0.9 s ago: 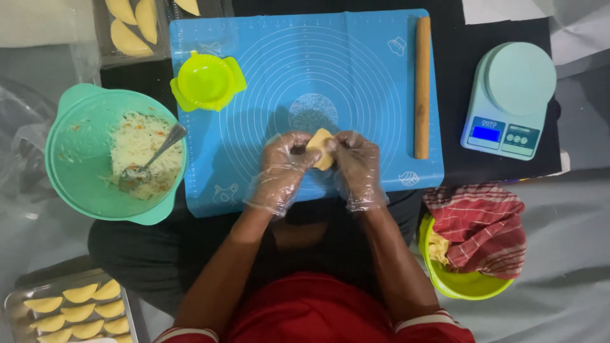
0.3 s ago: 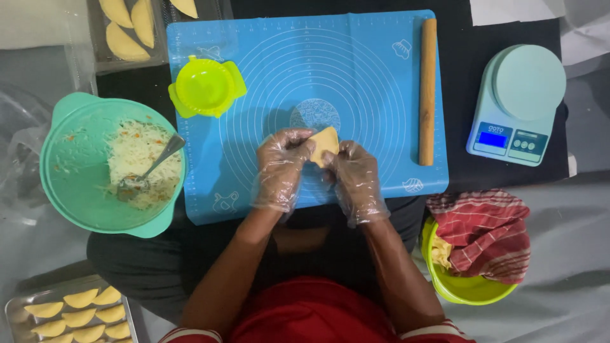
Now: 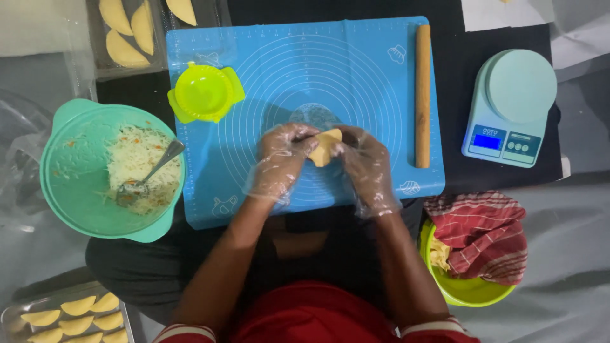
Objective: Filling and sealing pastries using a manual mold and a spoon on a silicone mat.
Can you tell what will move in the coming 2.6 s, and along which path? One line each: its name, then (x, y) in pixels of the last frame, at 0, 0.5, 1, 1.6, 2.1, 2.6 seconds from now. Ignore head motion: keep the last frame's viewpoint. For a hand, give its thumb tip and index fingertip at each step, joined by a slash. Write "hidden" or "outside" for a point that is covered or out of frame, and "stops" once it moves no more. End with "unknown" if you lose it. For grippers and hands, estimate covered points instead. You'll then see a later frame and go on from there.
piece of yellow dough: (324, 147) (318, 131) stops
wooden rolling pin: (422, 96) (422, 96) (422, 96) (421, 93) (347, 126) (348, 121)
left hand: (321, 139)/(319, 129) (316, 115)/(314, 104) (316, 124)/(312, 120) (283, 108)/(287, 99) (324, 100)/(319, 66) (315, 86)/(319, 46)
right hand: (325, 140)/(331, 130) (329, 120)/(327, 118) (324, 121)/(326, 119) (414, 101)/(428, 89) (344, 135)/(340, 115) (331, 114)/(333, 84)

